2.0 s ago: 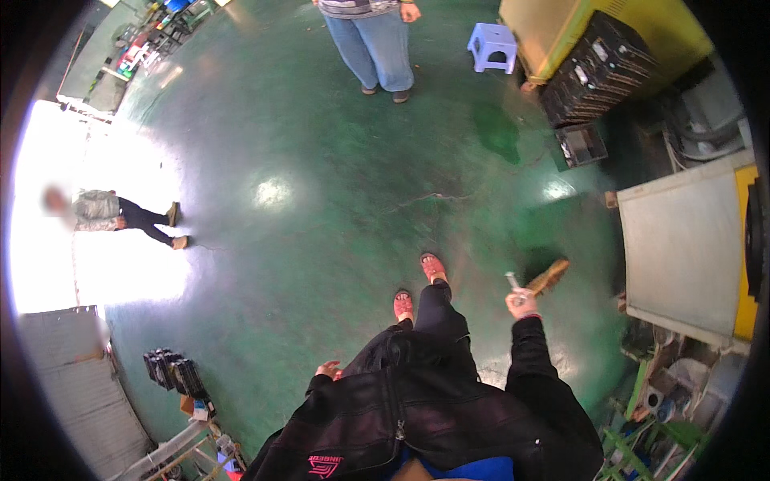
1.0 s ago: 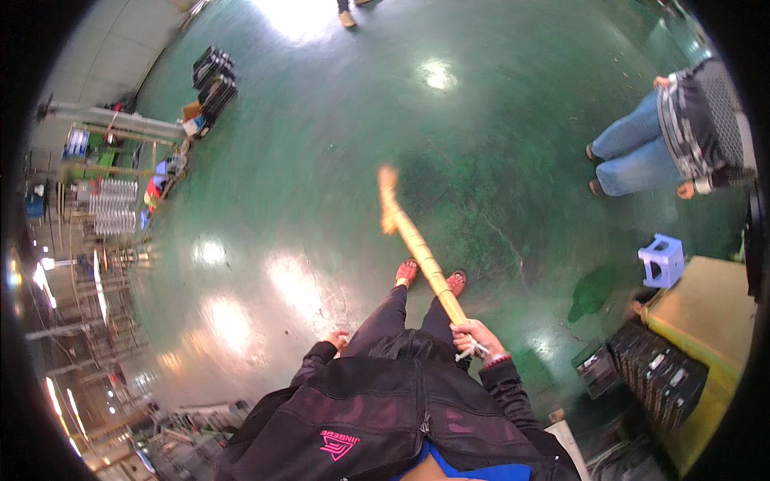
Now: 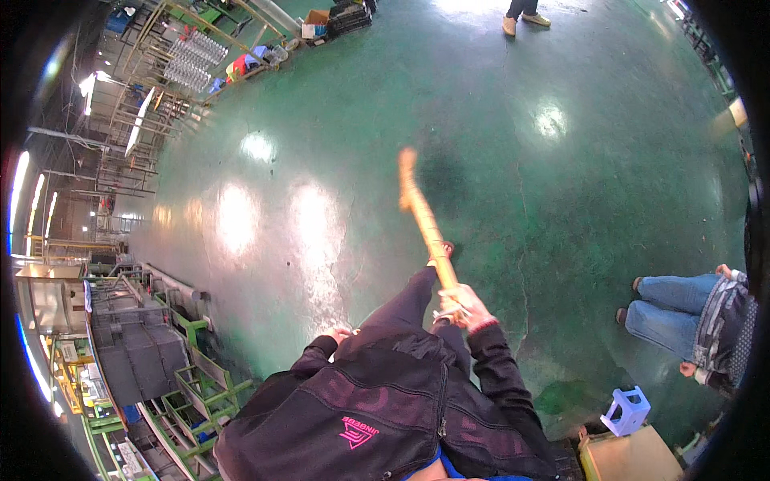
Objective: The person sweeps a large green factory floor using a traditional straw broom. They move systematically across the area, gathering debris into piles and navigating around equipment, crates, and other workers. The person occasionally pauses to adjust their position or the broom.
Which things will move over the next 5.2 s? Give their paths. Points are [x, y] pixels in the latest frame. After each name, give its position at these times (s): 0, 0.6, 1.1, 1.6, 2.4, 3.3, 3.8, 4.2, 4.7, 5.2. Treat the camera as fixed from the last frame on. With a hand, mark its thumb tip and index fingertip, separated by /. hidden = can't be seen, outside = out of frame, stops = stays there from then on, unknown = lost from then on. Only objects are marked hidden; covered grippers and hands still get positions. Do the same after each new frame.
straw broom: [423, 216] [453, 101] [553, 78] [424, 38] outside [486, 7] outside outside outside outside
left hand: [351, 335]/[351, 333] [354, 255]/[358, 251] [406, 181]/[410, 179] [413, 145]/[415, 144] outside/[485, 12] [502, 21]/[498, 20] outside outside outside outside
right hand: [444, 293]/[450, 293] [464, 145]/[467, 148] [558, 130]/[564, 131] [451, 55]/[454, 58] [484, 1]/[485, 3] [593, 49]/[593, 50] [578, 32]/[577, 33] [577, 22]/[576, 22] outside outside/[560, 1]

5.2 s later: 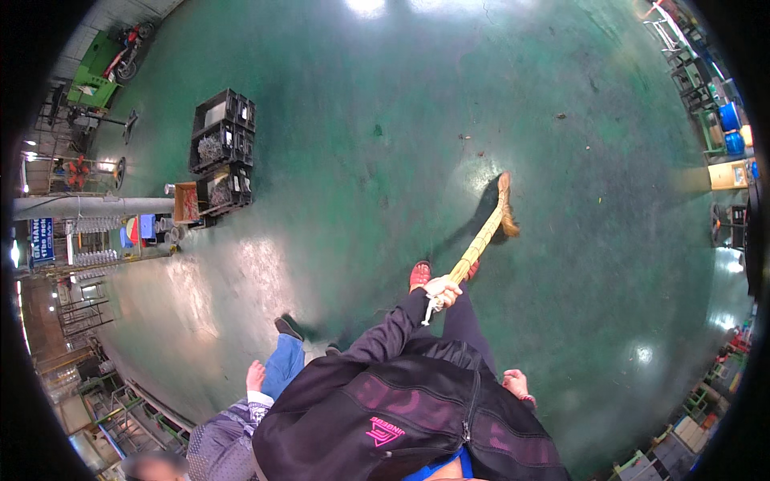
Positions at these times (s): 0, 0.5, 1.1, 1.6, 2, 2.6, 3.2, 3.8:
straw broom: [484, 237] [368, 153] [512, 189] [558, 198] [440, 88] [547, 135] [538, 67] [538, 75]
left hand: [456, 290]/[455, 285] [381, 207]/[379, 201] [502, 251]/[496, 239] [530, 254]/[527, 239] [441, 134]/[436, 129] [529, 175]/[526, 166] [515, 102]/[508, 90] [528, 108]/[524, 96]
right hand: [508, 376]/[507, 371] [548, 336]/[546, 333] [559, 344]/[559, 339] [562, 328]/[562, 323] [563, 301]/[563, 296] [559, 283]/[559, 279] [572, 259]/[570, 255] [607, 276]/[606, 273]

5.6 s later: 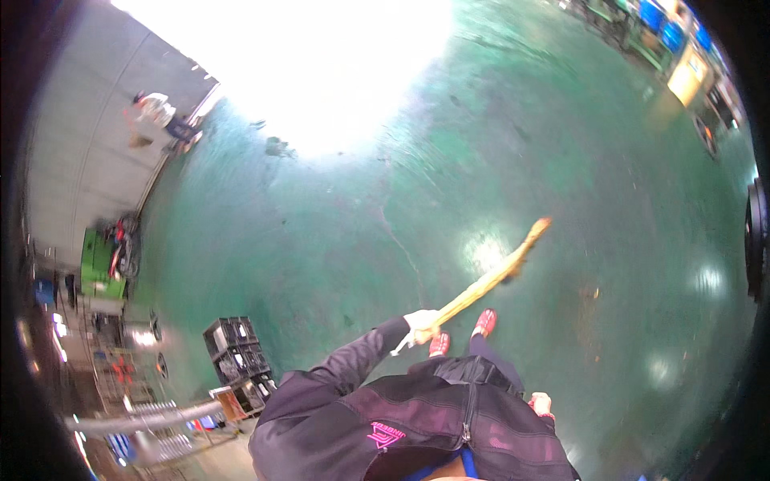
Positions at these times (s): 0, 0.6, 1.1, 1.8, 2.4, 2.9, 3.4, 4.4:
straw broom: [484, 285] [327, 285] [378, 191] [548, 184] [521, 133] [481, 90] [611, 158] [573, 193]
left hand: [437, 336]/[443, 325] [353, 302]/[351, 307] [408, 205]/[409, 208] [538, 230]/[532, 217] [508, 179]/[504, 173] [487, 109]/[489, 113] [590, 184]/[588, 171] [553, 205]/[553, 201]
right hand: [534, 397]/[534, 393] [561, 349]/[562, 354] [597, 299]/[596, 296] [577, 341]/[578, 336] [595, 313]/[595, 308] [586, 319]/[586, 318] [536, 328]/[536, 330] [518, 367]/[518, 365]

